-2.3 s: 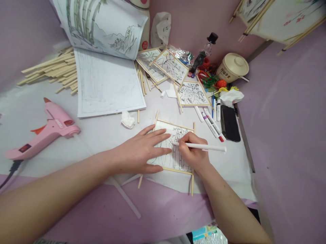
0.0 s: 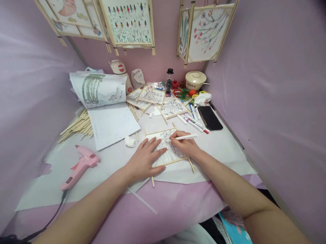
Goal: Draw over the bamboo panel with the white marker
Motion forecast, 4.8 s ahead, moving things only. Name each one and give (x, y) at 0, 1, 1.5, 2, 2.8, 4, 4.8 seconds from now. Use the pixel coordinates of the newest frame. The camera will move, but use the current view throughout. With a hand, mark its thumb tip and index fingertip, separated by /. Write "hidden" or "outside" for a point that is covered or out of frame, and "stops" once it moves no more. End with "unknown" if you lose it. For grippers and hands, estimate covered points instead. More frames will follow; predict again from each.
white marker pen: (183, 138) (182, 138) (184, 137) (181, 136) (183, 135) (177, 129) (189, 124)
right hand: (172, 139)/(171, 142) (171, 139)/(171, 143) (172, 137)/(171, 140) (170, 136)/(169, 138) (171, 134)/(170, 136) (169, 130)/(169, 134) (177, 125)/(176, 128)

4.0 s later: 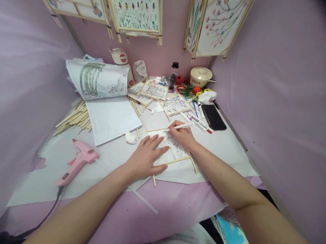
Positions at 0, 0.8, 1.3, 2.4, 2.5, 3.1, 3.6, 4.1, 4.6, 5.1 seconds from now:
white marker pen: (180, 127) (193, 123) (191, 124) (191, 134) (195, 132) (198, 129) (197, 130) (195, 129) (193, 130) (193, 130)
right hand: (172, 128)/(171, 131) (181, 123)/(180, 127) (180, 127)/(179, 128) (182, 135)/(179, 138) (184, 134)/(182, 138) (186, 129)/(186, 128) (185, 131)/(183, 131) (183, 131)/(182, 132) stops

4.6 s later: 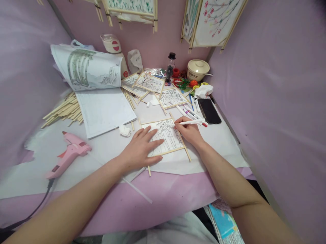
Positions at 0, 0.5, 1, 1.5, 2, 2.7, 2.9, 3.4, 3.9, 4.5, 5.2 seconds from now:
bamboo-framed paper panel with bamboo sketch: (162, 138) (163, 138) (163, 138) (162, 138) (162, 138) (162, 138) (163, 138) (162, 138) (162, 137) (163, 141) (160, 144)
left hand: (160, 158)/(163, 141) (161, 157)/(163, 141) (160, 157)/(163, 141) (161, 157)/(163, 141) (161, 157)/(163, 141) (160, 157)/(163, 141) (161, 157)/(163, 141) (161, 157)/(163, 141) (161, 157)/(163, 141) (161, 160)/(163, 141) (169, 176)/(169, 151)

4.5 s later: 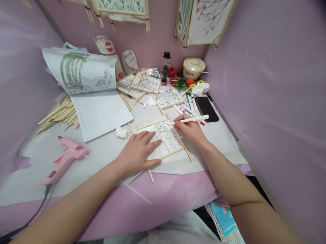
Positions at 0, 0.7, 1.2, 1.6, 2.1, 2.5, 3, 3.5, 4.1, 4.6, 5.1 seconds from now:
white marker pen: (190, 120) (185, 119) (174, 122) (172, 129) (170, 131) (170, 131) (178, 126) (170, 129) stops
bamboo-framed paper panel with bamboo sketch: (160, 142) (157, 145) (160, 148) stops
left hand: (159, 161)/(161, 142) (168, 176)/(167, 151) (158, 153)/(153, 144) (153, 147)/(152, 144) (151, 145)/(152, 142) stops
right hand: (176, 122)/(176, 123) (170, 122)/(169, 123) (161, 125)/(164, 127) (159, 132)/(162, 134) (158, 134)/(162, 136) (158, 134)/(162, 136) (163, 130)/(161, 128) (159, 133)/(160, 135) stops

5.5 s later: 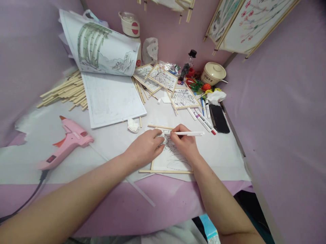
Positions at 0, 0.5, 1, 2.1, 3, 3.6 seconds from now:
white marker pen: (186, 134) (188, 134) (186, 134) (188, 137) (185, 138) (199, 137)
right hand: (173, 134)/(173, 136) (174, 135)/(175, 137) (174, 135)/(175, 137) (175, 136)/(177, 139) (173, 136)/(176, 139) (186, 127)/(183, 127)

